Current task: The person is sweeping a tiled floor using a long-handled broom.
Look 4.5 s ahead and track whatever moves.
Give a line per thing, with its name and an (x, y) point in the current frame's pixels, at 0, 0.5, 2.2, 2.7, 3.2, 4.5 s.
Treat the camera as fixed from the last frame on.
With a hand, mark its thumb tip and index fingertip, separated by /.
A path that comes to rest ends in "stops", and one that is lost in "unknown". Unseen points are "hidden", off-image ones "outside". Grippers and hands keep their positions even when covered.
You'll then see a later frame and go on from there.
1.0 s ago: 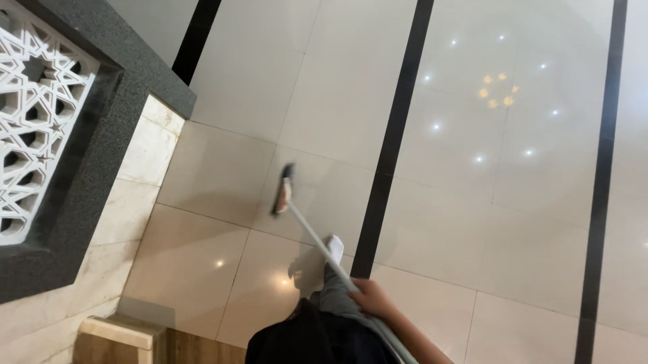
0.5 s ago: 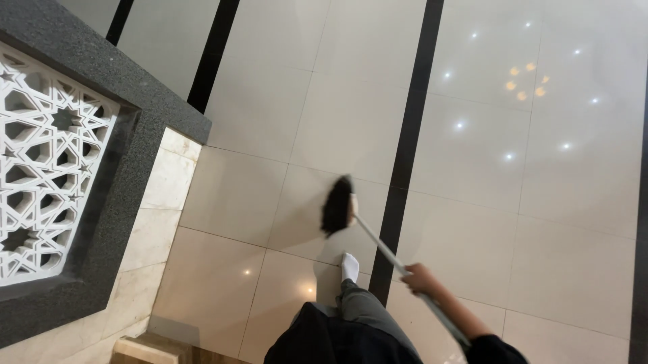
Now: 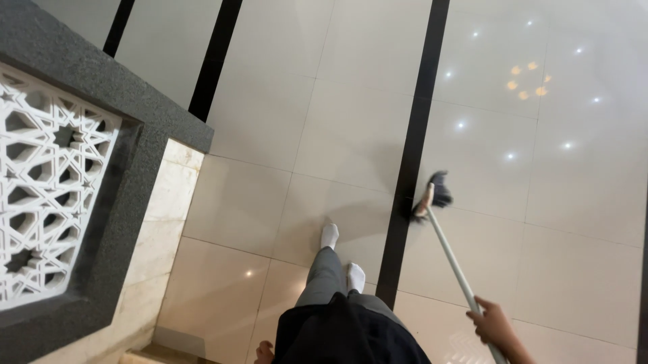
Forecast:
long-handled broom with black bristles: (453, 263) (303, 213) (282, 162) (415, 172) (461, 159) (496, 118)
right hand: (466, 315)/(474, 300) (323, 242)/(322, 234) (293, 179)/(292, 178) (434, 195)/(432, 189) (488, 198)/(490, 191) (501, 146)/(508, 143)

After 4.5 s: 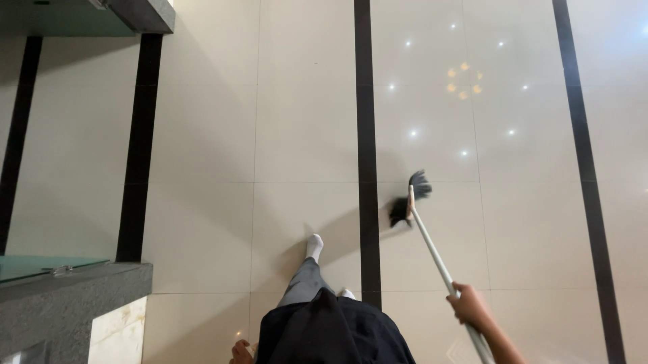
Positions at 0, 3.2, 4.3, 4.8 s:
long-handled broom with black bristles: (437, 259) (377, 93) (405, 56) (295, 35)
left hand: (242, 341)/(244, 343) (280, 211)/(264, 209) unknown
right hand: (448, 299)/(454, 286) (408, 128)/(408, 120) (421, 85)/(427, 81) (317, 49)/(316, 50)

